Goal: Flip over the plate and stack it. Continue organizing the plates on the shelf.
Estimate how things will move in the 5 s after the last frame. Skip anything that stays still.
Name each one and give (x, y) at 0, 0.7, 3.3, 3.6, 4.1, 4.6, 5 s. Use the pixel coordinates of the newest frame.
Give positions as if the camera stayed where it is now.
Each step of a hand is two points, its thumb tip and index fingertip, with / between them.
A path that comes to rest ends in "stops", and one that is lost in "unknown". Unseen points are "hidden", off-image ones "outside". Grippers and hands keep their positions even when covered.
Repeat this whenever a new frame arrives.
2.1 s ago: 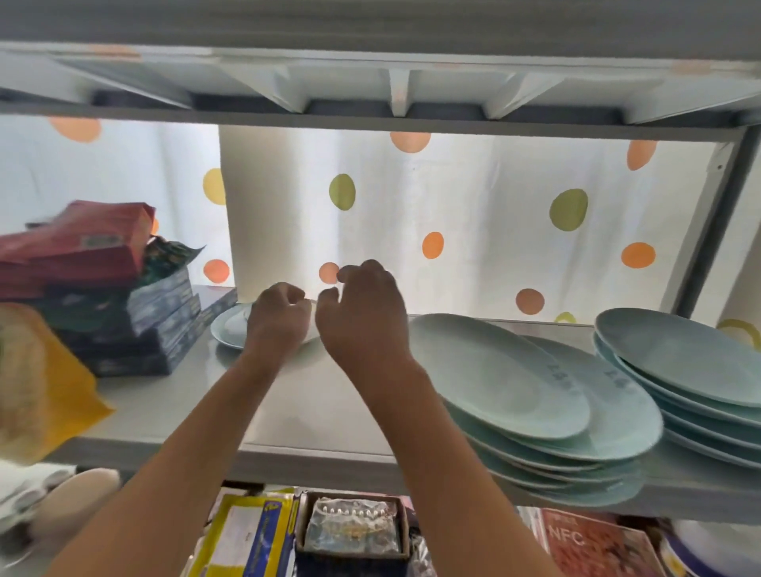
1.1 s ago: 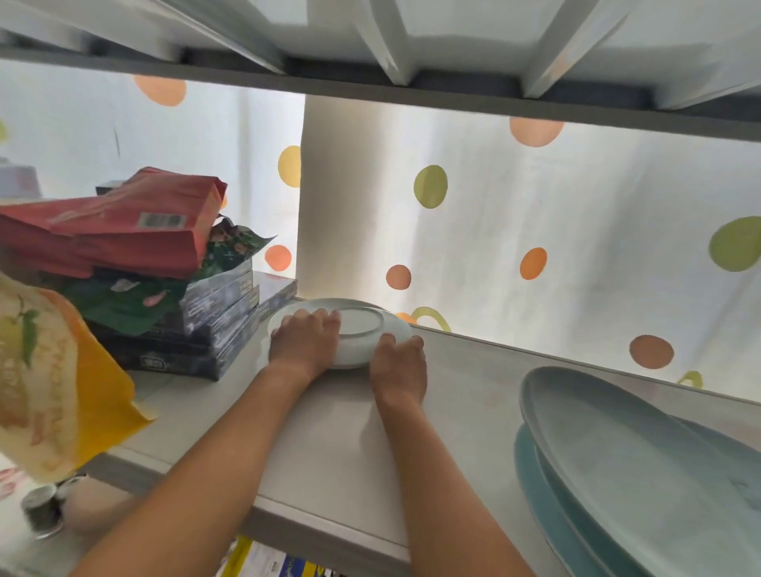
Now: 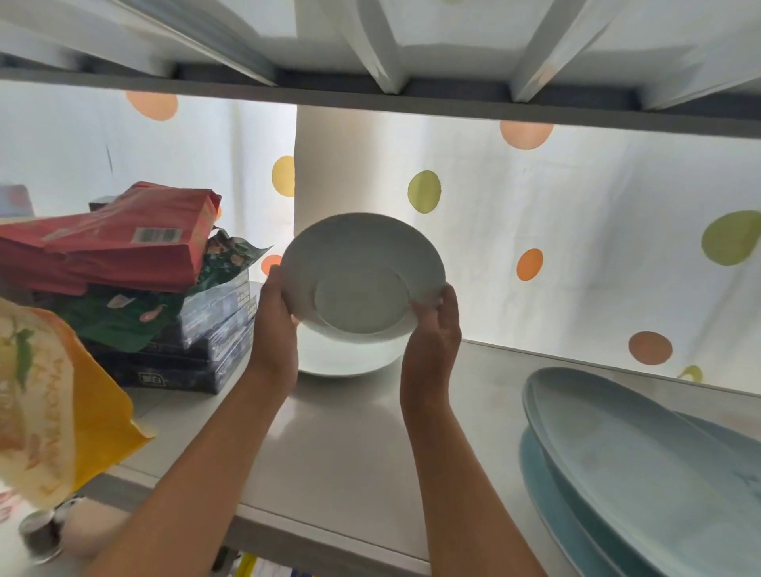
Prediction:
small pale blue plate with printed characters: (363, 277) (356, 323) outside outside stops
plain pale blue plate: (342, 355) (342, 355) (342, 355) (342, 355) (342, 355) (342, 355) (333, 338)
left hand: (279, 269)/(305, 255) (307, 300)/(304, 269) outside outside (561, 302)/(574, 302) (309, 345)/(292, 326) (291, 359)/(263, 343)
right hand: (417, 304)/(420, 280) (409, 330)/(426, 304) outside outside (689, 322)/(677, 285) (383, 352)/(389, 356) (381, 359)/(372, 374)

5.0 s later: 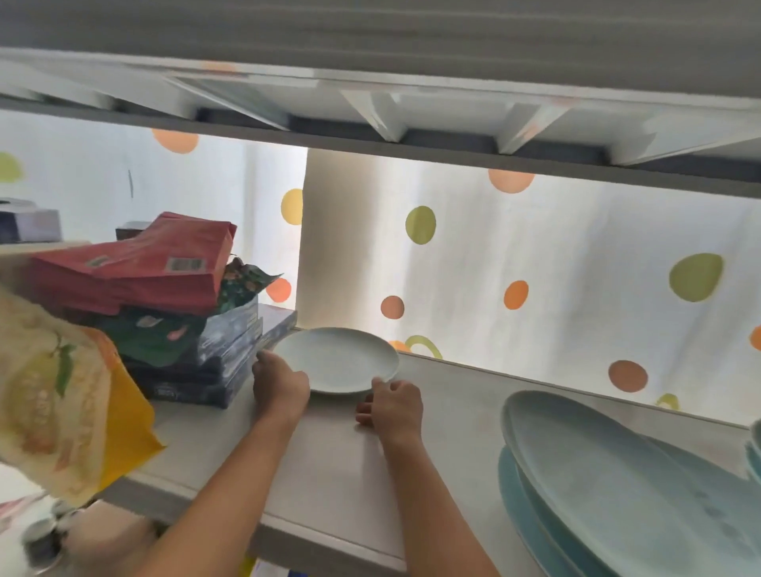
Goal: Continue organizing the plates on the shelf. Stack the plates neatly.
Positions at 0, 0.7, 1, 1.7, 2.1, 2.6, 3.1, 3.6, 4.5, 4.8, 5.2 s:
plain pale blue plate: (335, 359) (347, 335) (354, 329) (410, 253) (568, 303) (659, 441) (676, 491) (692, 506) (699, 508) (696, 509) (688, 509)
stack of large pale blue plates: (636, 500) (636, 500) (636, 500) (636, 500) (636, 500) (636, 500) (636, 500) (636, 500) outside outside outside
left hand: (293, 378)/(267, 362) (302, 360)/(289, 324) (317, 353)/(295, 319) (350, 262)/(306, 219) (472, 277)/(470, 289) (560, 402)/(526, 405) (572, 456)/(549, 438) (575, 384)/(577, 394) (574, 425)/(555, 398) (576, 425)/(577, 428) (560, 425)/(553, 406)
right hand: (376, 379)/(368, 393) (382, 396)/(383, 388) (390, 390)/(393, 376) (486, 309)/(469, 319) outside/(742, 403) outside outside outside outside outside outside

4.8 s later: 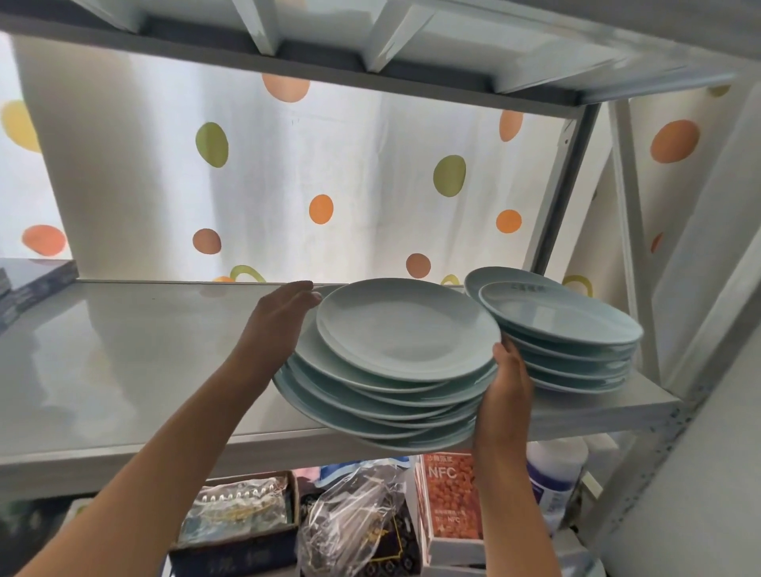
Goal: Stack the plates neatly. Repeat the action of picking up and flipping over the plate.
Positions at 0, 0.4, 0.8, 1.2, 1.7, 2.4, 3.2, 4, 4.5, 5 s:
plain pale blue plate: (408, 330) (405, 331) (368, 324) (368, 325) (367, 328) (366, 334) (366, 352) (365, 353) (342, 336) (312, 301)
stack of large pale blue plates: (390, 393) (388, 395) (353, 387) (356, 388) (359, 390) (363, 396) (369, 412) (369, 413) (343, 389) (315, 340)
left hand: (324, 292)/(325, 294) (310, 294)/(314, 284) (267, 292)/(278, 283) (272, 291)/(280, 280) (275, 296)/(287, 284) (291, 297)/(303, 285) (293, 300)/(305, 302) (310, 329)/(302, 307) (283, 337)/(285, 308) (267, 304)/(266, 302)
right hand: (496, 343)/(484, 323) (504, 338)/(486, 329) (457, 335)/(454, 313) (447, 312)/(423, 305) (445, 319)/(428, 306) (442, 323)/(424, 306) (441, 326)/(436, 320) (435, 346)/(426, 316) (406, 346)/(404, 315) (373, 315)/(374, 293)

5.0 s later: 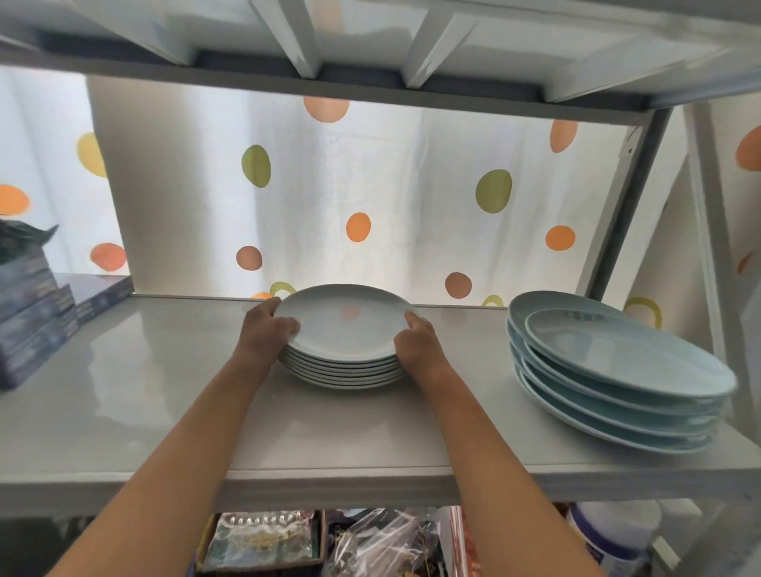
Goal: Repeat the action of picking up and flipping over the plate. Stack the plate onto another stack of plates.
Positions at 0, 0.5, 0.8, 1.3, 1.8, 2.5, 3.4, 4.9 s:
small pale blue plate with printed characters: (627, 353) (627, 353) (627, 353) (627, 353) (613, 347) stops
stack of small pale blue plates: (616, 402) (616, 402) (616, 402) (616, 402) (605, 390) (608, 390) (605, 390) (600, 392)
left hand: (299, 326)/(298, 324) (378, 280)/(380, 246) (509, 265)/(503, 253) (528, 279)/(535, 288) (531, 295)/(547, 292) (529, 305)/(554, 306) (541, 306)/(543, 317) (536, 311)/(563, 312)
right hand: (407, 341)/(409, 316) (443, 287)/(446, 277) (709, 329)/(708, 290) (737, 362)/(747, 345) (713, 374)/(711, 355) (716, 384)/(698, 364) (705, 376)/(693, 352) (710, 373)/(680, 354)

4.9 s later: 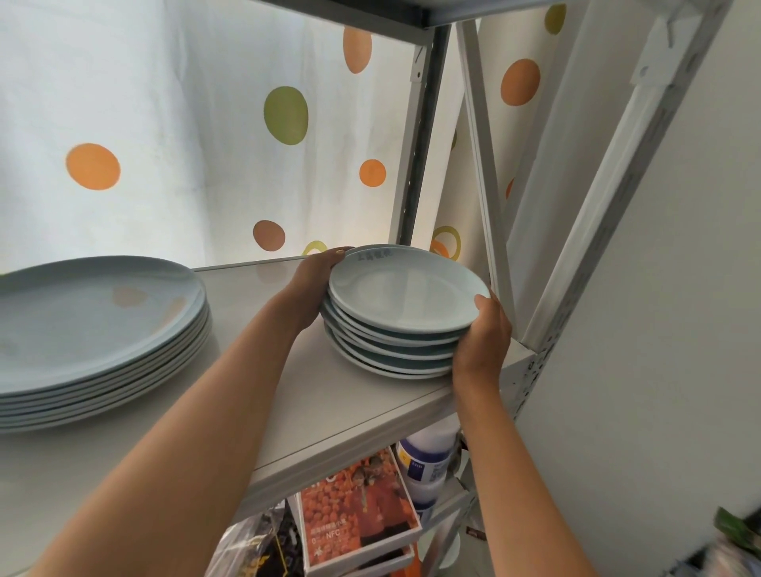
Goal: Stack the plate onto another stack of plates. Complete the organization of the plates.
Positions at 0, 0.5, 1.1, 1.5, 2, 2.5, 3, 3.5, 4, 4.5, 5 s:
small pale blue plate with printed characters: (408, 288) (414, 300) (407, 304) (406, 303) (403, 303) (399, 303) (375, 255) (365, 236) stops
plain pale blue plate: (81, 322) (81, 322) (81, 322) (81, 322) (81, 322) (81, 322) (81, 322) (81, 322) (81, 322) (81, 322) (98, 317)
stack of large pale blue plates: (93, 383) (93, 383) (93, 383) (93, 383) (93, 383) (93, 383) (93, 383) (93, 383) (93, 383) (93, 383) (121, 378)
stack of small pale blue plates: (397, 339) (400, 348) (396, 350) (395, 350) (393, 351) (389, 356) (376, 292) (370, 268) (365, 261) stops
left hand: (343, 257)/(369, 255) (358, 268)/(379, 272) (362, 263)/(358, 268) (367, 266)/(374, 261) (349, 275)/(362, 282) (351, 274)/(360, 273) (324, 251)/(332, 247) (317, 234)/(318, 237) (298, 211)/(309, 213) (19, 251)/(21, 236) outside
right hand: (484, 295)/(464, 280) (485, 308)/(475, 287) (475, 312)/(482, 286) (472, 311)/(475, 287) (463, 316)/(463, 288) (462, 317)/(472, 283) (425, 260)/(423, 243) (408, 236)/(394, 232) (395, 217)/(389, 203) (154, 266)/(158, 273) (190, 298)/(176, 285)

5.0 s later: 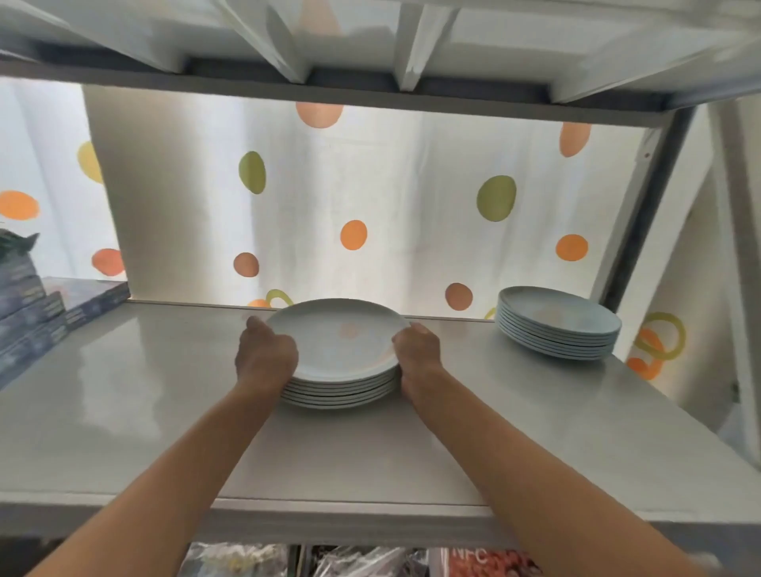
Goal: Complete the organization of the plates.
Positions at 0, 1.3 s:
plain pale blue plate: (337, 339) (436, 311)
stack of large pale blue plates: (338, 388) (435, 353)
left hand: (272, 345)/(258, 329) (387, 307)/(382, 298)
right hand: (399, 340)/(392, 328) (483, 323)/(482, 327)

